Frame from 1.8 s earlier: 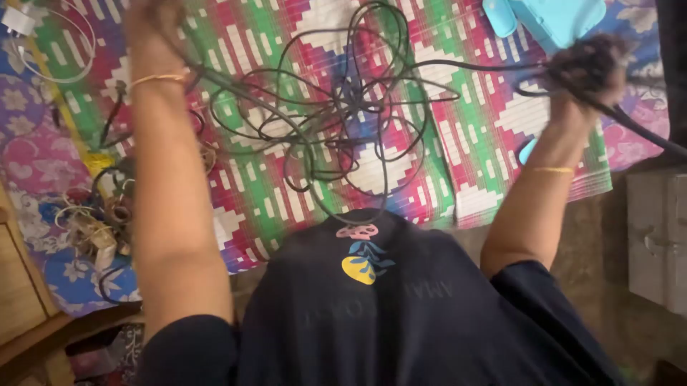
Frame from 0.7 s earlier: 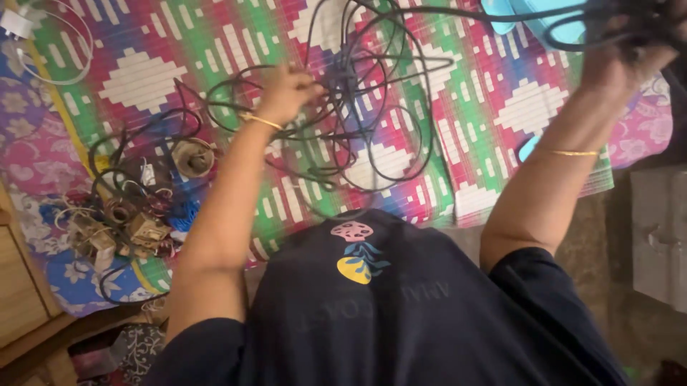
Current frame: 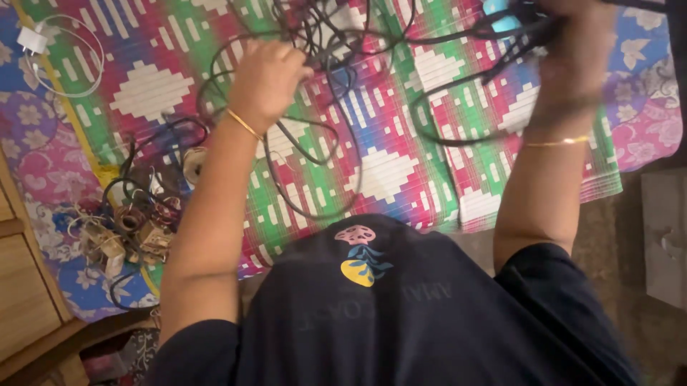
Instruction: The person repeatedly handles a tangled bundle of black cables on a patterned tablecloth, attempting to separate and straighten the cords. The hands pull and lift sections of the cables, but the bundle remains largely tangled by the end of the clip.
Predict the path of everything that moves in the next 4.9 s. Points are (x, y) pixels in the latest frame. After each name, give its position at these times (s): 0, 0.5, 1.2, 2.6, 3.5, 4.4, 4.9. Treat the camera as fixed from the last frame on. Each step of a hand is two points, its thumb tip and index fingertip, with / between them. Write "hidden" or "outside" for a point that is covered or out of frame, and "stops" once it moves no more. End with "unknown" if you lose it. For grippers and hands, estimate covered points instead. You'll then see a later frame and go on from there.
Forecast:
tangled long black cable: (322, 43) (331, 92) (335, 98) (340, 97) (326, 104) (296, 70) (290, 80)
left hand: (311, 72)/(299, 69) (326, 127)/(323, 123) (326, 106)/(300, 57) (342, 128)/(320, 77) (272, 88)/(262, 101) (86, 59)/(93, 67) (234, 76)/(229, 72)

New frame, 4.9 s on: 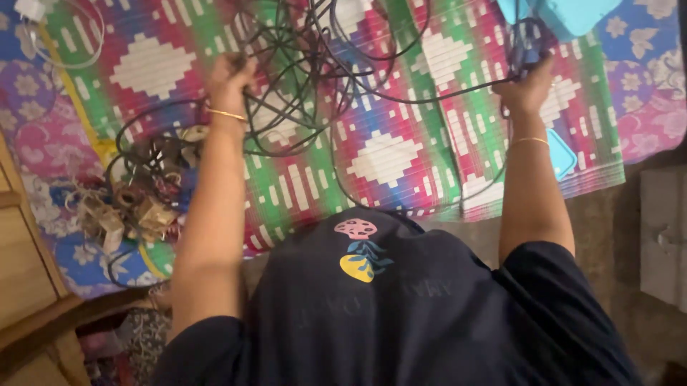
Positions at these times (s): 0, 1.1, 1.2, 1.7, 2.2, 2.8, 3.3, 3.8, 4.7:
tangled long black cable: (306, 70) (319, 73) (321, 71) (328, 77) (334, 36) (334, 60) (332, 75) (337, 81) (357, 21)
left hand: (249, 62)/(243, 58) (326, 104)/(303, 86) (329, 105)/(311, 84) (341, 120)/(314, 89) (314, 45)/(307, 31) (323, 103)/(319, 94) (327, 136)/(319, 126) (345, 168)/(326, 147) (304, 89)/(294, 74)
right hand: (495, 80)/(541, 51) (320, 95)/(332, 66) (321, 94)/(337, 64) (335, 118)/(332, 100) (402, 5)/(410, 0) (385, 85)/(388, 62) (362, 87)/(361, 81) (339, 81)/(353, 64) outside

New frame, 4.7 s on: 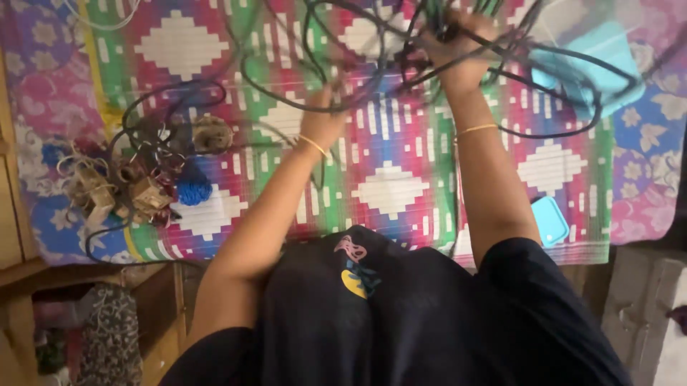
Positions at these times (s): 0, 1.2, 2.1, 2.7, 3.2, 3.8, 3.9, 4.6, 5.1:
tangled long black cable: (419, 54) (394, 114) (365, 150) (406, 116) (410, 141) (428, 183) (425, 174) (411, 154) (416, 159)
left hand: (348, 102)/(341, 85) (390, 203)/(391, 172) (321, 172)/(308, 169) (385, 116)/(370, 110) (315, 16)/(305, 23) (485, 122)/(403, 114) (464, 159)/(393, 137) (399, 147)/(375, 133) (447, 145)/(432, 142)
right hand: (422, 31)/(437, 28) (481, 207)/(454, 195) (379, 138)/(391, 127) (579, 55)/(566, 78) outside (527, 64)/(569, 44) (593, 50)/(599, 55) (493, 130)/(494, 108) (498, 128)/(535, 88)

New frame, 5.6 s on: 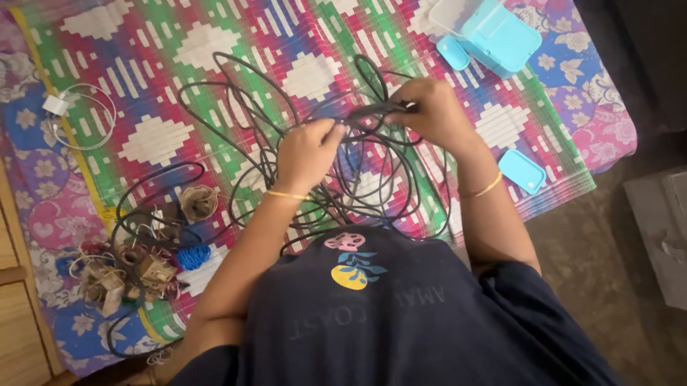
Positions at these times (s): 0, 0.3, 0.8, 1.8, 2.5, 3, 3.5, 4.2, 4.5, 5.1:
tangled long black cable: (343, 155) (328, 151) (341, 154) (315, 141) (320, 152) (306, 147) (315, 135) (326, 143) (320, 144) (339, 117)
left hand: (342, 124)/(329, 134) (370, 145)/(359, 153) (300, 156)/(285, 165) (372, 128)/(337, 76) (326, 124)/(336, 112) (276, 107)/(279, 98) (307, 101)/(293, 81) (248, 71)/(244, 82) (284, 34)/(283, 57) (268, 82)/(267, 103)
right hand: (389, 114)/(393, 100) (361, 93)/(374, 82) (428, 82)/(437, 83) (365, 78)/(371, 70) (387, 53)/(380, 61) (445, 36)/(368, 34) (349, 85)/(348, 84) (474, 24)/(489, 22) (359, 93)/(371, 66) (340, 140)/(326, 114)

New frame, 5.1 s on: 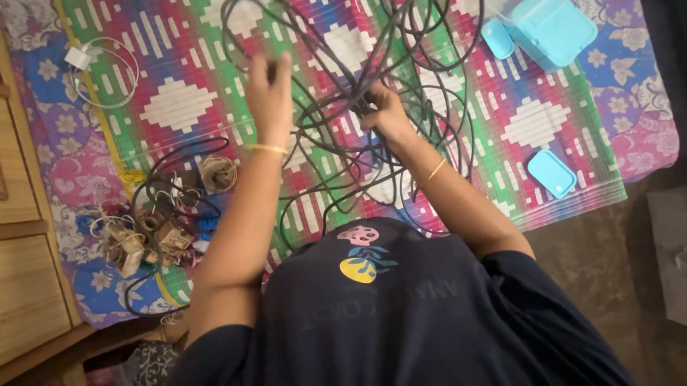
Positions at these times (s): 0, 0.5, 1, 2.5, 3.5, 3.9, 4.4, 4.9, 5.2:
tangled long black cable: (365, 102) (371, 114) (367, 123) (354, 152) (389, 115) (429, 82) (434, 92) (419, 82) (419, 82)
blue cord ball: (207, 225) (207, 225) (207, 225) (207, 225) (207, 225) (207, 225) (207, 225) (207, 225) (289, 142)
short black cable: (152, 184) (152, 184) (152, 184) (152, 184) (152, 184) (152, 184) (152, 184) (152, 184) (168, 188)
left hand: (294, 57)/(290, 80) (344, 103)/(343, 100) (224, 45)/(221, 32) (307, 224)/(294, 216) (302, 171)/(300, 168) (338, 119)/(333, 112) (332, 192)/(331, 191) (223, 192)/(182, 205) (227, 201)/(198, 206)
right hand: (363, 126)/(351, 96) (356, 141)/(361, 116) (535, 67)/(547, 66) (385, 139)/(401, 107) (411, 149)/(410, 149) (472, 87)/(463, 90) (452, 129)/(456, 130) (277, 186)/(270, 173) (291, 141)/(286, 129)

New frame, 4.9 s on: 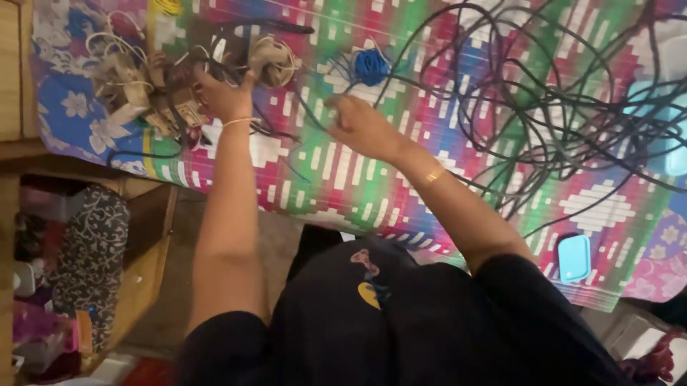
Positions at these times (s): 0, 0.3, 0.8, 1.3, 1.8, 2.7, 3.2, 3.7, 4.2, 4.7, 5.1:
tangled long black cable: (547, 113) (547, 113) (547, 113) (547, 113) (560, 101) (607, 161) (582, 146) (588, 122) (550, 98) (544, 101) (481, 107)
blue cord ball: (370, 66) (358, 61) (344, 34) outside stops
brown twine roll: (273, 61) (273, 61) (273, 61) (272, 38) (268, 54) stops
short black cable: (204, 66) (199, 58) (126, 8) (169, 11) stops
left hand: (251, 75)/(192, 62) (248, 85)/(211, 70) (138, 4)/(107, 6) (277, 61)/(259, 37) (402, 93)/(386, 45) (486, 194)/(478, 194) (332, 57)/(311, 63) (452, 147)/(457, 115) (424, 145)/(423, 126) (445, 113)/(427, 96) (423, 91)/(425, 91)
right hand: (332, 131)/(331, 107) (360, 61)/(363, 39) (338, 50)/(353, 18) (304, 77)/(299, 50) (411, 171)/(413, 166) (511, 122)/(496, 102) outside (552, 118)/(547, 110) (569, 129)/(614, 127) (528, 125)/(521, 133) (430, 194)/(439, 191)

